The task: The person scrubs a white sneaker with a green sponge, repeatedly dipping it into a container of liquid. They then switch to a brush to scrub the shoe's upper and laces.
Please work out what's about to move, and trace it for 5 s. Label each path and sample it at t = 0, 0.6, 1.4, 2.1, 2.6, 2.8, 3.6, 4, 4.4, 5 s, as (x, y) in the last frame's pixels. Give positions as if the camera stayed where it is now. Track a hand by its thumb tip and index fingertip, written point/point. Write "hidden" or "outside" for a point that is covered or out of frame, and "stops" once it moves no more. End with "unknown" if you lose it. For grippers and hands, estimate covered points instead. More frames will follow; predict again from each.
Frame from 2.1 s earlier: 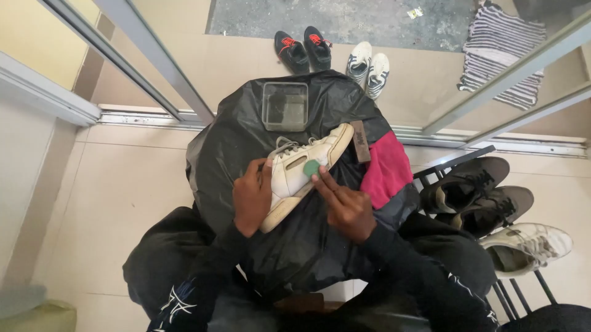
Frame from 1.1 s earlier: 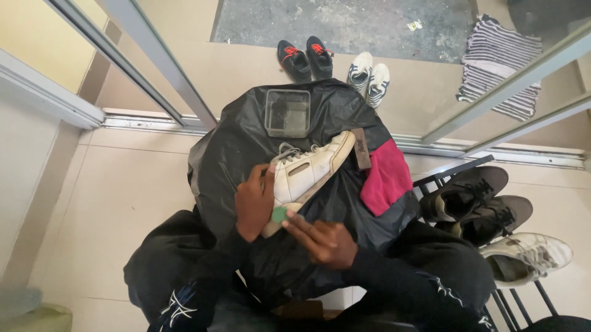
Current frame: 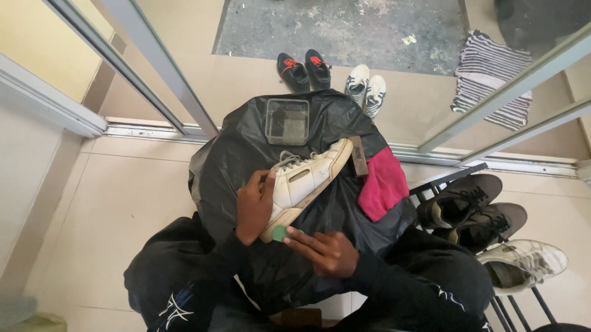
white sneaker with tan sole: (305, 184) (318, 181) (326, 168) (324, 170) (324, 171) (324, 171) (320, 171) stops
green scrubbing brush: (281, 234) (324, 202) (352, 171) (352, 171) (324, 190) (308, 209) (327, 183) (319, 153) (286, 113) (301, 120)
left hand: (272, 177)/(274, 177) (282, 175)/(287, 176) (298, 169)/(295, 166) (298, 172)/(295, 167) (300, 181)/(300, 179) (296, 183)/(300, 182) (314, 225)/(296, 173) (313, 226)/(295, 171) (309, 226)/(290, 168) (305, 225)/(292, 163)
right hand: (306, 244)/(288, 238) (354, 226)/(328, 216) (363, 193)/(355, 184) (365, 192)/(355, 183) (340, 207)/(330, 201) (333, 222)/(318, 219) (345, 201)/(331, 195) (340, 175)/(323, 162) (298, 121)/(297, 120) (322, 136)/(308, 123)

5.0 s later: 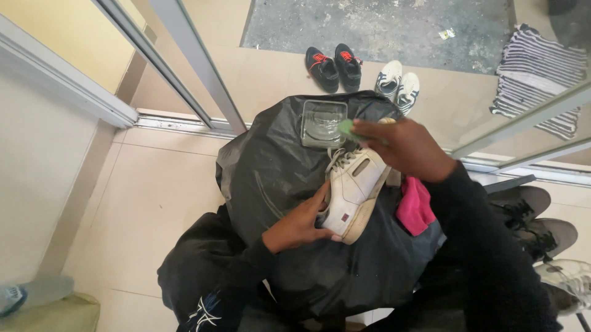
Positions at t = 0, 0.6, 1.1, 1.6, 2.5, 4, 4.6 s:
green scrubbing brush: (348, 128) (339, 204) (339, 204) (340, 185) (344, 220) (358, 215) (370, 202)
left hand: (347, 239)/(334, 171) (336, 240)/(331, 180) (335, 241)/(331, 181) (337, 241)/(332, 181) (337, 241)/(332, 180) (338, 239)/(333, 179) (342, 240)/(331, 171)
right hand: (370, 146)/(355, 131) (356, 214)/(345, 210) (357, 211)/(344, 209) (365, 198)/(349, 195) (371, 227)/(351, 229) (368, 220)/(366, 222) (379, 209)/(378, 211)

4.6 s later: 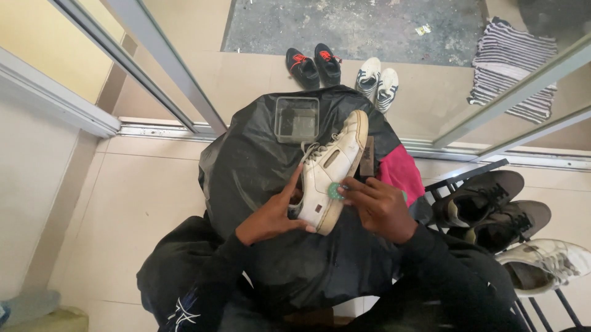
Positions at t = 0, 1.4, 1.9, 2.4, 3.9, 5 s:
green scrubbing brush: (338, 191) (330, 208) (340, 206) (338, 210) (340, 201) (330, 191)
left hand: (315, 230)/(301, 164) (321, 236)/(313, 168) stops
right hand: (346, 197)/(346, 199) (346, 213)/(342, 217) (352, 219)/(347, 215) (352, 216)/(346, 218) (354, 209)/(348, 212) (347, 200)/(336, 201)

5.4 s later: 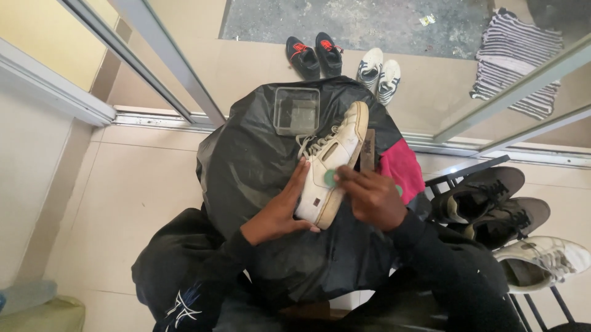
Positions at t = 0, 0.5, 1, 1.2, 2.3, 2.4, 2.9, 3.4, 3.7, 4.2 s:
green scrubbing brush: (332, 177) (325, 201) (320, 225) (338, 187) (329, 191) (326, 194) (335, 210) (347, 188) (345, 191) (331, 209)
right hand: (352, 187)/(341, 189) (334, 205)/(335, 208) (328, 224)/(330, 230) (347, 194)/(347, 198) (349, 200)/(335, 195) (343, 205)/(332, 201) (321, 224)/(319, 220) (338, 201)/(330, 189) (334, 203)/(327, 192) (319, 223)/(313, 213)

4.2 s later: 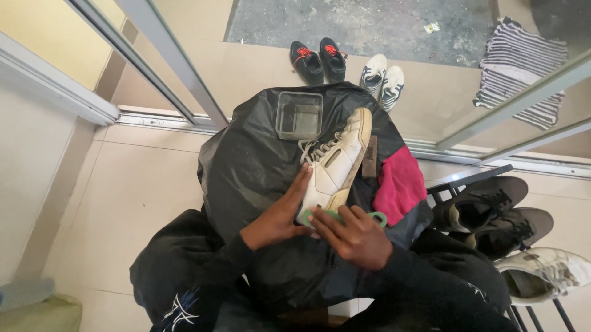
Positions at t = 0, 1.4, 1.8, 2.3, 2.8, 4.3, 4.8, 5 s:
green scrubbing brush: (331, 216) (336, 213) (335, 216) (344, 209) (346, 189) (351, 215) (355, 206) (350, 205)
right hand: (318, 230)/(313, 219) (325, 228)/(316, 217) (327, 229)/(317, 219) (338, 221)/(328, 212) (364, 204)/(349, 191) (356, 234)/(335, 220) (359, 221)/(339, 206) (361, 223)/(336, 207)

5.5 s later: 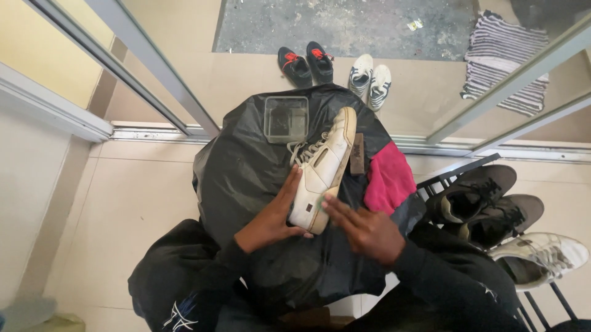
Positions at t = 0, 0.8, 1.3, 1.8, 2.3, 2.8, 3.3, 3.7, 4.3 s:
green scrubbing brush: (323, 202) (318, 211) (331, 186) (315, 214) (329, 196) (318, 214) (329, 192) (321, 194) (312, 199)
right hand: (342, 222)/(325, 207) (337, 227)/(324, 217) (346, 204)/(333, 193) (333, 231)/(319, 221) (344, 212)/(331, 202) (335, 229)/(323, 221) (344, 211)/(332, 200) (345, 209)/(324, 197) (337, 212)/(317, 202)

